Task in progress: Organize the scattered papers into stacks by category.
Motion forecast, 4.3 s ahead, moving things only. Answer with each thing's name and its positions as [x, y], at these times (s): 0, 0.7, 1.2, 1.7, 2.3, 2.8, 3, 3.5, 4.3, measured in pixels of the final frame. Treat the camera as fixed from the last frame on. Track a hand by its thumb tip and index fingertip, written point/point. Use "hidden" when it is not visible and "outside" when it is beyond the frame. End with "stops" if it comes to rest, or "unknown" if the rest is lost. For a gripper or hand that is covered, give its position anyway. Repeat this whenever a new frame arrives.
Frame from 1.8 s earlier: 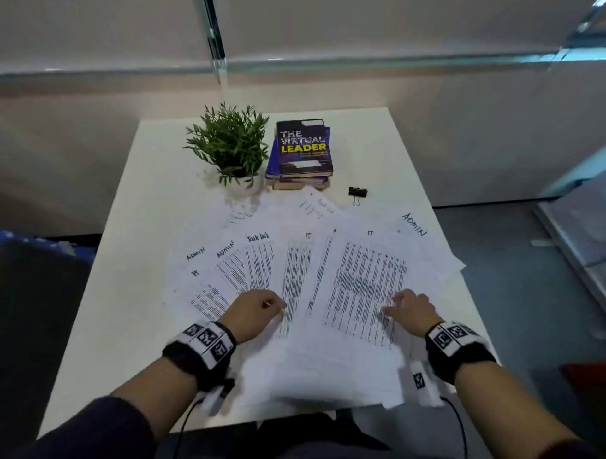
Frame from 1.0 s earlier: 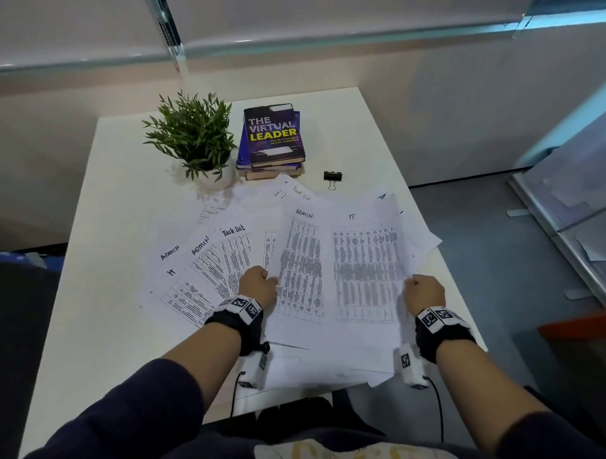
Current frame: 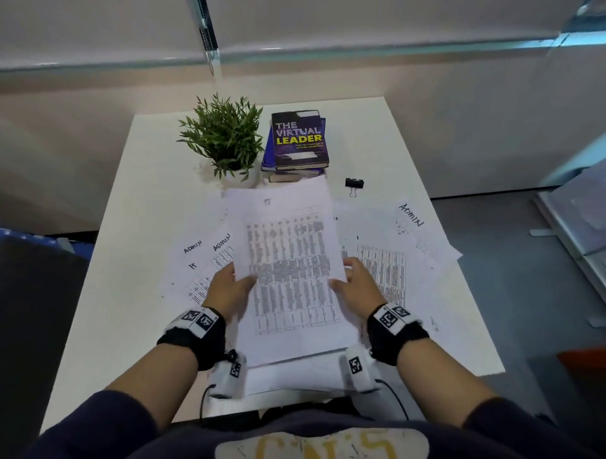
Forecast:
printed sheet headed IT: [289, 272] [234, 293] [239, 293] [231, 300] [217, 283] [246, 256] hidden hidden hidden
printed sheet headed IT: hidden [306, 281] [311, 293] [295, 279] [333, 251] [312, 248] [293, 261] [261, 290] [255, 295]
printed sheets headed Admin: [383, 279] [383, 279] [383, 279] [383, 279] [383, 279] [383, 279] [383, 279] [364, 292] [347, 280]
left hand: [256, 269]/[254, 267] [201, 293]/[201, 292] [204, 295]/[203, 293] [194, 303]/[196, 301] [181, 290]/[180, 285] [238, 260]/[240, 252] [250, 266]/[258, 266] [228, 277]/[229, 277] [223, 285]/[219, 286]
right hand: [331, 281]/[335, 267] [341, 296]/[332, 292] [327, 287]/[336, 278] [315, 268]/[323, 258] [373, 245]/[372, 249] [346, 242]/[353, 252] [325, 250]/[344, 254] [365, 287]/[388, 276] [369, 292]/[369, 303]

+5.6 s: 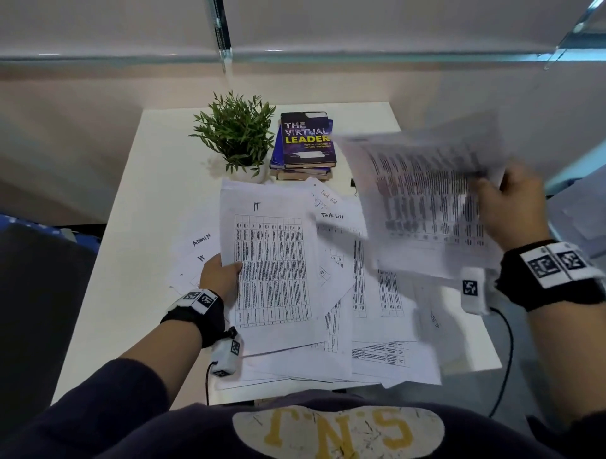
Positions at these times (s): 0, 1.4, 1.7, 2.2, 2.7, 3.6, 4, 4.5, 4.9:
printed sheets headed Admin: [424, 194] [341, 253] [348, 257] [383, 237] [375, 250] [378, 258] [368, 254] [376, 235] hidden
printed sheets headed ADMIN: hidden [264, 264] [269, 264] [238, 248] [290, 301] [297, 307] [279, 269] [281, 233] [310, 261]
left hand: [239, 262]/[235, 259] [259, 275]/[238, 274] [254, 280]/[217, 264] [191, 247]/[195, 240] [260, 272]/[254, 268] [270, 284]/[276, 270] [255, 248]/[253, 246] [247, 216]/[246, 218] [275, 239]/[264, 234]
right hand: [475, 176]/[475, 178] [368, 257]/[370, 253] [377, 262]/[380, 257] [410, 245]/[413, 243] [404, 251]/[406, 245] [407, 259]/[410, 251] [397, 258]/[397, 250] [392, 238]/[395, 231] [366, 229]/[363, 247]

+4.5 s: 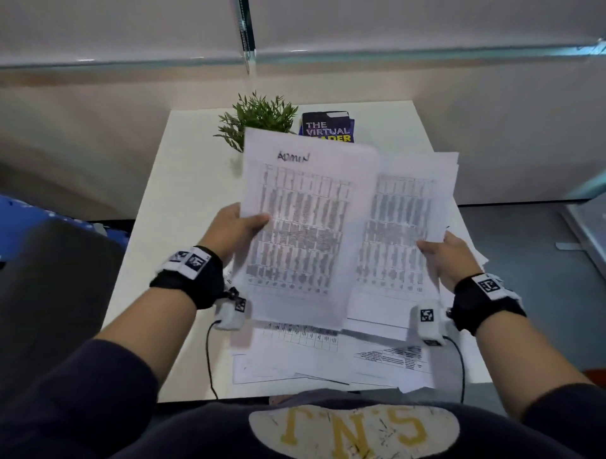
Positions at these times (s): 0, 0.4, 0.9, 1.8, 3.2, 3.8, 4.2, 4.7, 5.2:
printed sheets headed ADMIN: [301, 232] [330, 261] [395, 275] [411, 277] [422, 280] [458, 275] [456, 250] [427, 213] [413, 207]
printed sheets headed I.T: hidden hidden [310, 289] [336, 279] [347, 261] [384, 195] [291, 202] [275, 280] [280, 279]
left hand: [268, 215]/[268, 217] [294, 238]/[284, 233] [299, 292]/[269, 269] [326, 262]/[319, 269] [348, 242]/[338, 235] [365, 168]/[356, 160] [260, 200]/[231, 206] [241, 278]/[232, 277] [241, 278]/[232, 269]
right hand: [413, 241]/[416, 233] [387, 231]/[383, 248] [426, 280]/[428, 269] [444, 285]/[446, 269] [457, 287]/[458, 278] [493, 286]/[498, 281] [490, 273]/[488, 260] [460, 220]/[462, 211] [445, 219]/[441, 212]

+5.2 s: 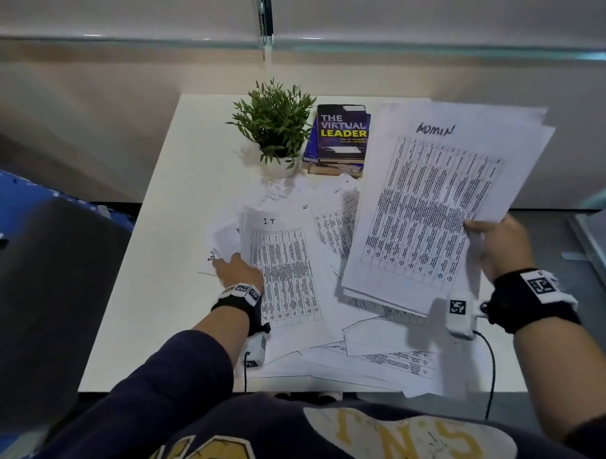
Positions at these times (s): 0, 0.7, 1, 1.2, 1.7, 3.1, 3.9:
printed sheets headed ADMIN: [431, 210] [413, 241] [414, 235] [410, 227] hidden hidden hidden
printed sheets headed I.T: [286, 274] [293, 226] [321, 217] [334, 240] [341, 241] [338, 176] [347, 236]
printed sheet headed IT LOGS: hidden [310, 181] [370, 129] hidden hidden hidden hidden
left hand: [248, 271]/[239, 261] [253, 216]/[268, 212] [284, 195]/[271, 162] [300, 216]/[274, 189] [304, 222]/[301, 213] [294, 168]/[272, 173] [298, 234]/[293, 224]
right hand: [464, 225]/[461, 218] [448, 246]/[452, 240] [440, 243]/[438, 237] [410, 251]/[400, 243] [377, 247]/[380, 234] [391, 225]/[383, 233] [396, 250]/[398, 236]

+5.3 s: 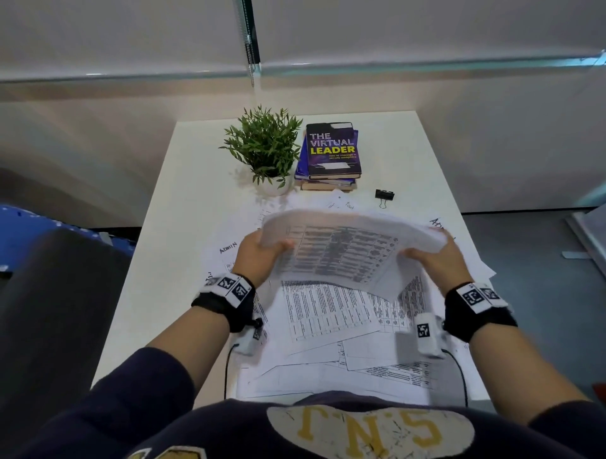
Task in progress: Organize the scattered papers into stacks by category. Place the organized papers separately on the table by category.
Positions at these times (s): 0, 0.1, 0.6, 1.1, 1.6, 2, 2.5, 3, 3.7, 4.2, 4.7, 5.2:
printed sheets headed I.T: [341, 251] [345, 237] [334, 227] [250, 254] [144, 304] [153, 306] [150, 298] stops
printed sheet headed H.R: hidden hidden hidden hidden [317, 281] [323, 284] [360, 285] [355, 294] [350, 306] [362, 298] [374, 254] hidden
printed sheets headed ADMIN: hidden hidden hidden hidden hidden hidden [276, 274] [282, 270] [268, 282] [261, 261] [291, 244] [297, 264]
left hand: [289, 239]/[286, 236] [295, 226]/[293, 220] [266, 203]/[260, 200] [222, 257]/[224, 250] [114, 315]/[120, 310] [123, 318]/[111, 314] [250, 295]/[244, 286] [274, 273]/[252, 270] [245, 288]/[237, 291] [220, 258]/[233, 255] [254, 246]/[235, 220] [259, 266]/[255, 247]
right hand: [402, 254]/[418, 232] [402, 238]/[430, 200] [374, 222]/[380, 222] [290, 257]/[292, 249] [325, 296]/[368, 280] [358, 302]/[362, 300] [386, 303]/[399, 292] [376, 307]/[402, 288] [374, 304]/[393, 282] [384, 286]/[405, 278] [373, 258]/[369, 252] [338, 246]/[328, 259]

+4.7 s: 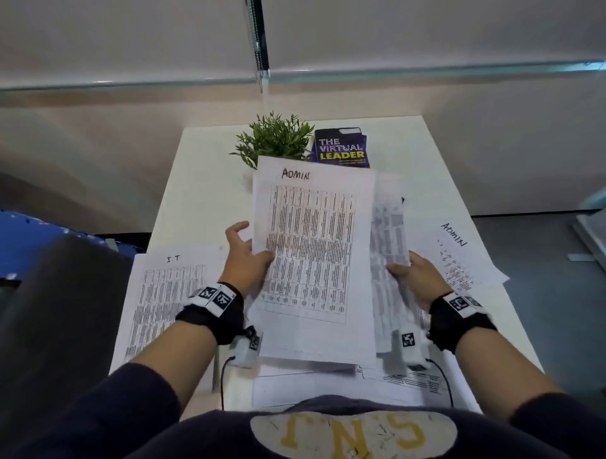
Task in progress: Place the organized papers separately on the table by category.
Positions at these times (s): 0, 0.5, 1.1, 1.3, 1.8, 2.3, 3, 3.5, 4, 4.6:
printed sheets headed ADMIN: [308, 251] [312, 270] [267, 263] [264, 264] [282, 263] [286, 274] [288, 265] hidden hidden hidden
printed sheets headed Task List: [343, 227] [343, 227] [347, 245] [343, 247] [379, 279] [394, 305] [406, 258] [331, 271] [299, 277] [288, 278]
printed sheet headed HR: [412, 278] [412, 278] [412, 278] [412, 278] [412, 278] [412, 278] [412, 278] [412, 278] [386, 290] [382, 285]
left hand: [271, 253]/[250, 226] [273, 273]/[269, 253] [230, 267]/[232, 264] [226, 269]/[229, 266] [247, 266]/[249, 263] [251, 275]/[252, 277] [248, 263]/[251, 264] [280, 254]/[292, 262] [267, 272]/[267, 273] [255, 277]/[252, 278]
right hand: [389, 264]/[384, 258] [354, 253]/[342, 265] [352, 267]/[395, 275] [358, 275]/[368, 272] [423, 284]/[416, 291] [431, 308]/[443, 296] [443, 254]/[439, 260] [363, 265]/[372, 256] [396, 290]/[423, 280] [413, 292]/[415, 288]

